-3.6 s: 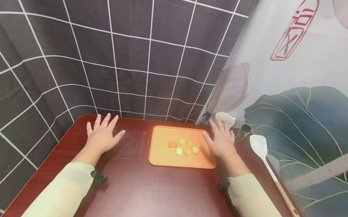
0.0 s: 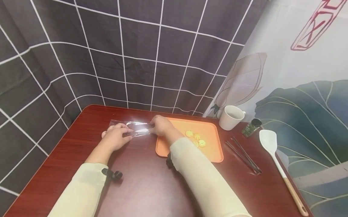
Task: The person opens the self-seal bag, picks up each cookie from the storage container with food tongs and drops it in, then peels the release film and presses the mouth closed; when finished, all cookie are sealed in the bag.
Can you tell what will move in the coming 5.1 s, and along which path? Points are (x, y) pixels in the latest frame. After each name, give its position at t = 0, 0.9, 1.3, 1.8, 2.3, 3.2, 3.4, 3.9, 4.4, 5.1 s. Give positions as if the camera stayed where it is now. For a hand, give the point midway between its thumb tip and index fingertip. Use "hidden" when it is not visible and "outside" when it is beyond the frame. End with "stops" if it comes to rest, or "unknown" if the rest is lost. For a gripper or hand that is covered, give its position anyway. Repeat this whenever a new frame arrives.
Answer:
left hand: (134, 134) (141, 135) (138, 133) (137, 134) (136, 131) stops
right hand: (151, 128) (151, 128) (151, 127) (150, 128) (150, 127) (151, 126) (153, 123) (172, 124) (210, 135) (244, 146)

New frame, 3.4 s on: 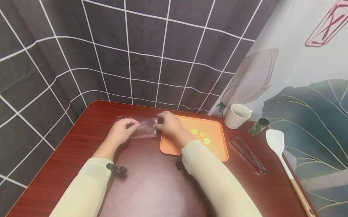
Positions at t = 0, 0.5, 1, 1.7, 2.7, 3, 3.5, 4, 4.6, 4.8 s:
metal food tongs: (250, 155) (250, 155) (250, 155) (250, 155) (252, 154) (252, 153) (244, 148) (235, 151) (229, 149) (229, 149)
right hand: (157, 121) (177, 122) (215, 134) (251, 146) (253, 157) (253, 155) (241, 150) (232, 152) (227, 150) (227, 150)

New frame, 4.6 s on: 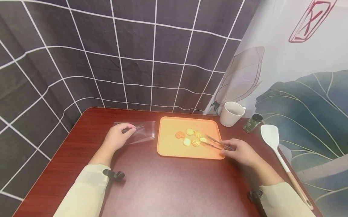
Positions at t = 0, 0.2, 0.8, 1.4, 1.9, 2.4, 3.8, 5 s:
metal food tongs: (219, 144) (218, 144) (218, 145) (217, 141) (193, 135) (172, 130) (147, 135) (174, 131)
round yellow smiley cookie: (203, 140) (203, 140) (204, 140) (204, 135) (178, 131) (158, 128) (133, 139) (134, 140)
right hand: (223, 148) (223, 148) (223, 149) (222, 144) (197, 138) (176, 133) (149, 139) (178, 135)

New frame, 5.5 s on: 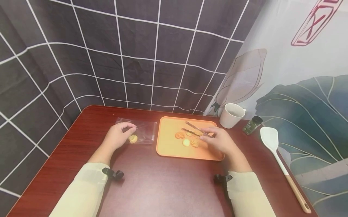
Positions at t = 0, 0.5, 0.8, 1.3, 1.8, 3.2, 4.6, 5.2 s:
metal food tongs: (198, 131) (211, 133) (211, 136) (211, 137) (211, 137) (213, 136) (171, 132) (155, 131)
golden flower-shaped cookie: (198, 136) (198, 136) (198, 136) (198, 134) (198, 133) (200, 132) (157, 130) (142, 131)
right hand: (203, 134) (215, 137) (216, 139) (216, 141) (216, 140) (218, 139) (176, 135) (159, 133)

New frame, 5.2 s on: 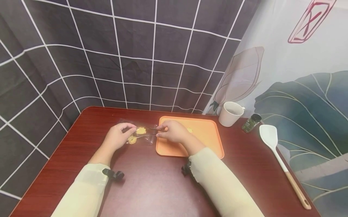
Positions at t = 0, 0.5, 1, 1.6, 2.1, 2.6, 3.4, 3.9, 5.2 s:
metal food tongs: (154, 131) (153, 129) (148, 131) (148, 133) (161, 133) (182, 134) (206, 140) (208, 144) (209, 142)
right hand: (158, 133) (157, 132) (152, 133) (153, 134) (165, 134) (187, 137) (212, 143) (215, 147) (216, 145)

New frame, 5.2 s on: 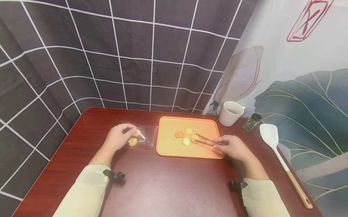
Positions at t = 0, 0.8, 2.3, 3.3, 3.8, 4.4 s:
metal food tongs: (209, 142) (208, 141) (169, 135) (151, 135) (146, 136) (150, 135)
round ridged golden cookie: (195, 138) (193, 138) (155, 133) (136, 136) stops
right hand: (216, 145) (214, 145) (175, 136) (156, 136) (150, 137) (154, 136)

